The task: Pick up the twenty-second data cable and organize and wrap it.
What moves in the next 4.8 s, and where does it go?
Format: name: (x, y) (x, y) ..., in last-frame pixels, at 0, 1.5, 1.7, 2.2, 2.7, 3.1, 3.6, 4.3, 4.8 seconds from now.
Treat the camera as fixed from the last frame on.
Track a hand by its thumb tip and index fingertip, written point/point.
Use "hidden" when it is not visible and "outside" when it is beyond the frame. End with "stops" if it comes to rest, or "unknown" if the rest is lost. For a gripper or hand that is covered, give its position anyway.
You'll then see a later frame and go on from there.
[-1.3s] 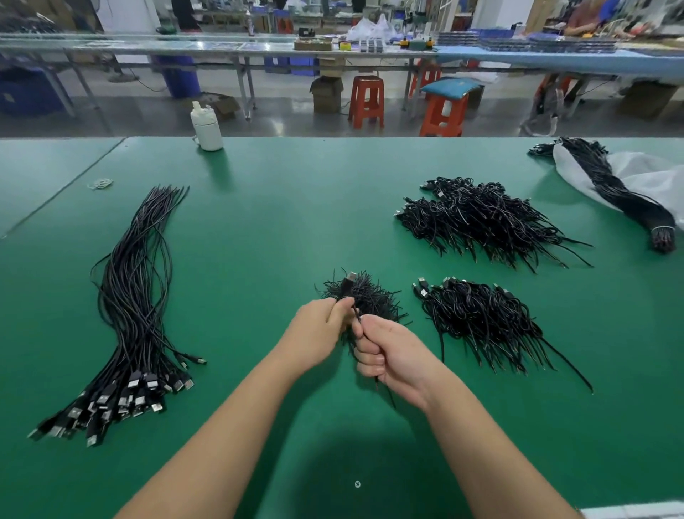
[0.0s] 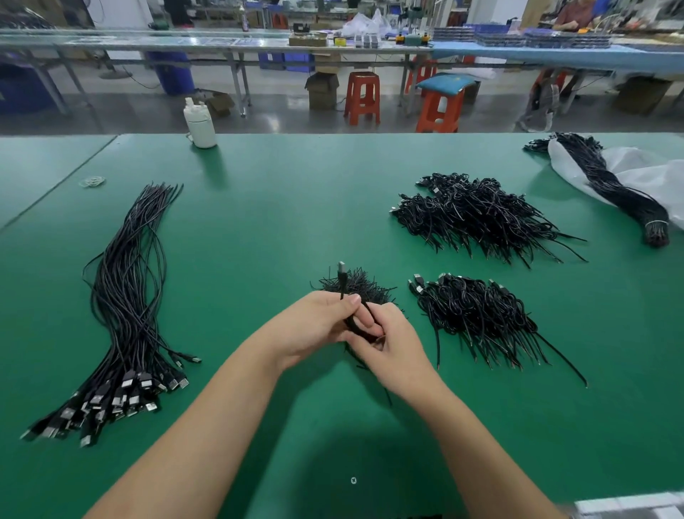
black USB data cable: (358, 321) (385, 314) (384, 314) (346, 329) (371, 326) (367, 332) (359, 339) (349, 351) (353, 359)
black twist tie: hidden (320, 329) (322, 336) (339, 330) (362, 330) (366, 326) (365, 332) (357, 345) (357, 351)
left hand: (359, 296)/(369, 324) (318, 333)/(314, 325) (313, 328)/(310, 332) (341, 323)/(352, 320) (359, 334)/(365, 334) (354, 327)/(355, 328) (361, 321)/(365, 328) (357, 337)/(350, 347) (355, 347)/(358, 354)
right hand: (347, 333)/(357, 328) (382, 324)/(383, 344) (382, 325)/(382, 347) (348, 340)/(344, 355) (376, 322)/(363, 327) (378, 324)/(374, 344) (367, 338)/(371, 354) (350, 353)/(361, 355) (350, 357)/(362, 357)

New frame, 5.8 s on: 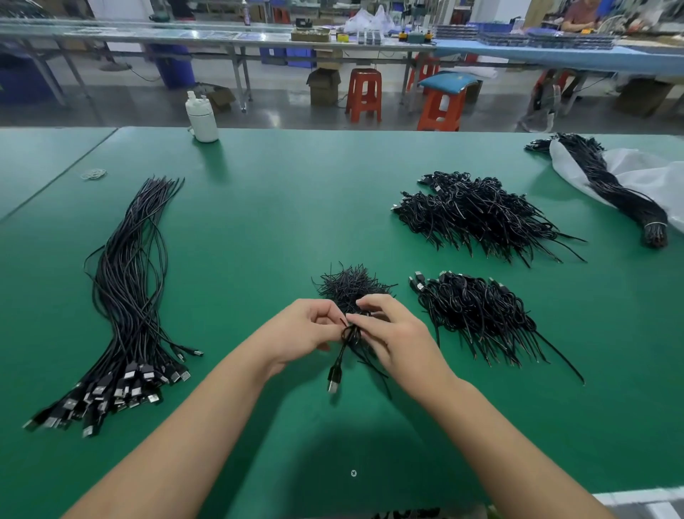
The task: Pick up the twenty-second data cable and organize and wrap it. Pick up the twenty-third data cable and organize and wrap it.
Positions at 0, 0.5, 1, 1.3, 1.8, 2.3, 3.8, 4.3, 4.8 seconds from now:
black USB data cable: (352, 336) (361, 330) (361, 328) (370, 328) (364, 326) (375, 337) (449, 289) hidden hidden
black twist tie: (348, 324) (354, 313) (356, 318) (363, 320) (359, 322) hidden hidden hidden hidden
left hand: (346, 333)/(345, 331) (349, 318)/(347, 317) (354, 322)/(351, 325) (357, 321)/(356, 327) (352, 323)/(352, 326) (344, 325)/(365, 319) (264, 330)/(266, 322) stops
right hand: (362, 330)/(350, 315) (368, 317)/(355, 316) (357, 320)/(359, 318) (369, 310)/(369, 308) (368, 333)/(355, 312) (372, 308)/(369, 336) (453, 281)/(452, 282) (418, 352)/(417, 343) (417, 357)/(418, 345)

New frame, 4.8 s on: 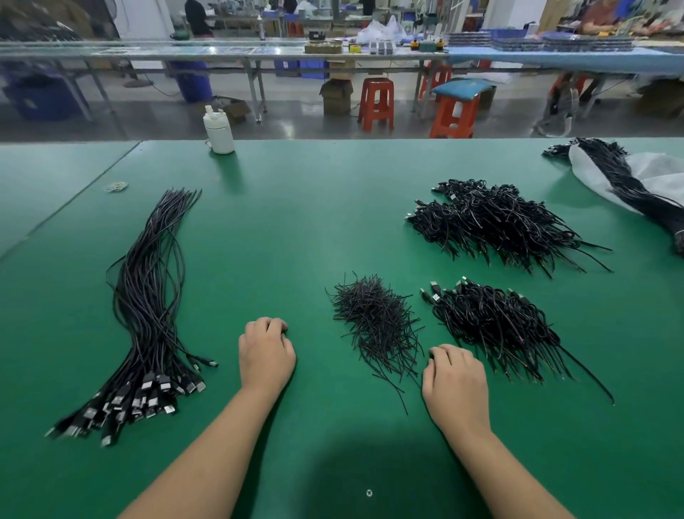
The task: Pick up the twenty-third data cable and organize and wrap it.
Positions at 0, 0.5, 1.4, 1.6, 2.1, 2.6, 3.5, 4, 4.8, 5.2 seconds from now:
black USB data cable: hidden hidden (349, 406) (352, 402) (358, 412) (365, 412) (350, 341) (333, 301) (343, 303) (347, 310)
left hand: (279, 339)/(282, 331) (192, 369)/(196, 355) (396, 325)/(395, 324) (378, 294)/(377, 297) (371, 305)/(397, 308) (335, 254)/(366, 274) (349, 342)/(350, 369) (320, 260)/(343, 262) (339, 265)/(362, 272) (354, 276)/(368, 287)
right hand: (434, 370)/(435, 358) (432, 369)/(434, 358) (429, 346)/(411, 350) (401, 322)/(379, 334) (376, 335)/(368, 357) (382, 327)/(386, 358) (363, 313)/(371, 341) (354, 327)/(363, 358) (351, 326)/(345, 345) (338, 338)/(344, 320)

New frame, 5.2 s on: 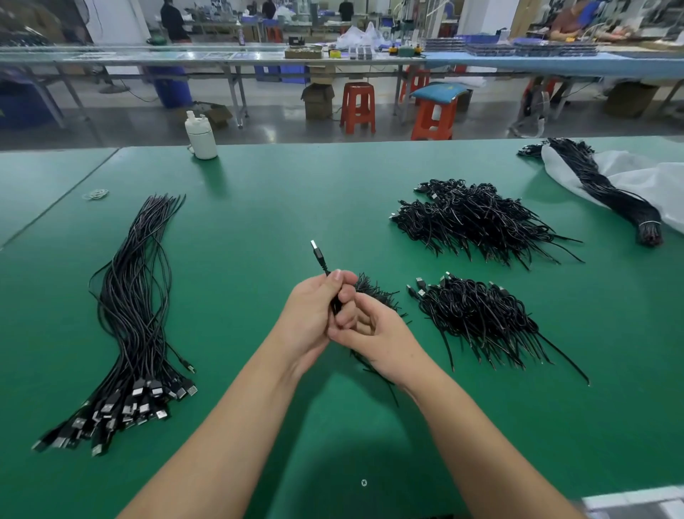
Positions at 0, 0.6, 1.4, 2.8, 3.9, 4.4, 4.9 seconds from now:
black USB data cable: (337, 306) (350, 325) (351, 323) (421, 331) (360, 346) (361, 349) (362, 352)
black twist tie: hidden hidden hidden (373, 372) (353, 354) stops
left hand: (343, 273)/(356, 283) (366, 303)/(370, 321) (360, 317)/(351, 329) (365, 365)/(361, 372) (345, 359)/(350, 353) (349, 364)/(356, 359) (343, 358)/(359, 359)
right hand: (329, 333)/(334, 316) (333, 347)/(338, 332) (355, 338)/(358, 335) (419, 339)/(418, 362) (360, 354)/(359, 370) (363, 354)/(365, 376) (363, 362)/(363, 380)

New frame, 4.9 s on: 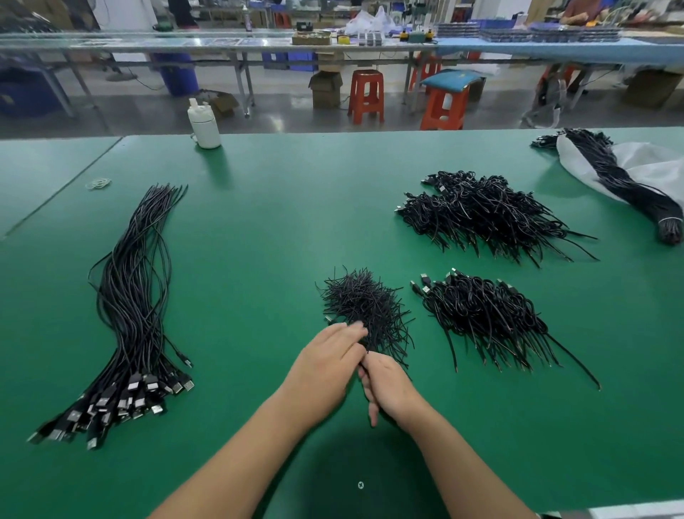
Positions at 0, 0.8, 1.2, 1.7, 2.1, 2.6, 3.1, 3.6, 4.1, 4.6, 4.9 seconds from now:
black USB data cable: (361, 351) (340, 369) (342, 370) (344, 364) (345, 329) (355, 316) (361, 307) (365, 321) (359, 308) (364, 331) (367, 327)
black twist tie: (352, 358) (345, 363) (344, 366) (344, 339) (343, 315) (351, 314) (349, 304) (350, 307) (351, 310) hidden hidden
left hand: (341, 357)/(358, 358) (345, 353)/(337, 356) (339, 362)/(340, 370) (334, 351)/(335, 347) (344, 317)/(343, 323) (345, 311)/(341, 319) (339, 299)/(340, 303) (334, 319)/(346, 316) (344, 307)/(344, 312) (332, 315)/(351, 313) (346, 317)/(349, 312)
right hand: (363, 360)/(362, 379) (339, 370)/(349, 391) (337, 372)/(347, 389) (341, 368)/(352, 369) (357, 324)/(348, 308) (351, 312)/(362, 297) (355, 317)/(347, 296) (363, 298)/(358, 291) (359, 317)/(342, 309) (361, 315)/(374, 337) (367, 314)/(377, 337)

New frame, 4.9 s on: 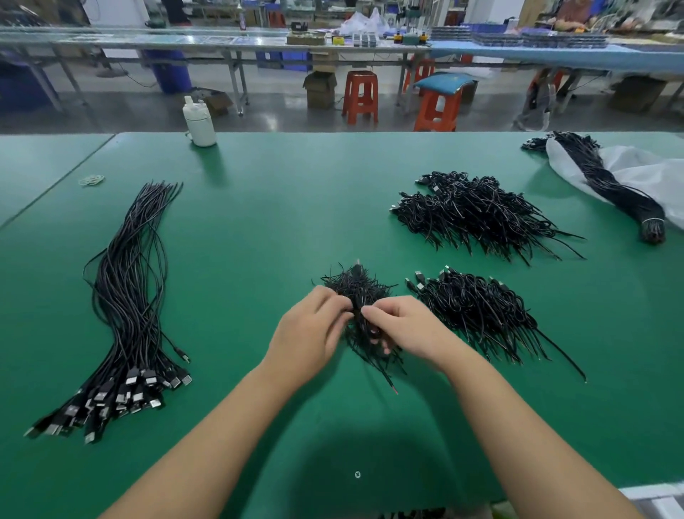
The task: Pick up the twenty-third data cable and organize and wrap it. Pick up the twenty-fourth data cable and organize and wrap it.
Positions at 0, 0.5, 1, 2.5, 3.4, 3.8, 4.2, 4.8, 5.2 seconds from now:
black USB data cable: (364, 321) (453, 286) (443, 289) hidden hidden hidden hidden hidden hidden
black USB data cable: hidden hidden hidden (168, 320) (257, 355) (264, 361) (319, 407) (340, 399) (339, 333)
left hand: (344, 312)/(347, 307) (265, 332)/(270, 326) (265, 334)/(271, 329) (229, 326)/(234, 326) (354, 309)/(350, 309) (350, 307)/(368, 303) (318, 253)/(352, 254) (347, 336)/(344, 360) (312, 283)/(338, 282)
right hand: (364, 309)/(375, 331) (456, 285)/(470, 289) (426, 282)/(458, 289) (412, 328)/(410, 351) (358, 322)/(349, 335) (352, 323)/(342, 337) (346, 335)/(348, 357) (354, 317)/(356, 340) (341, 335)/(346, 362)

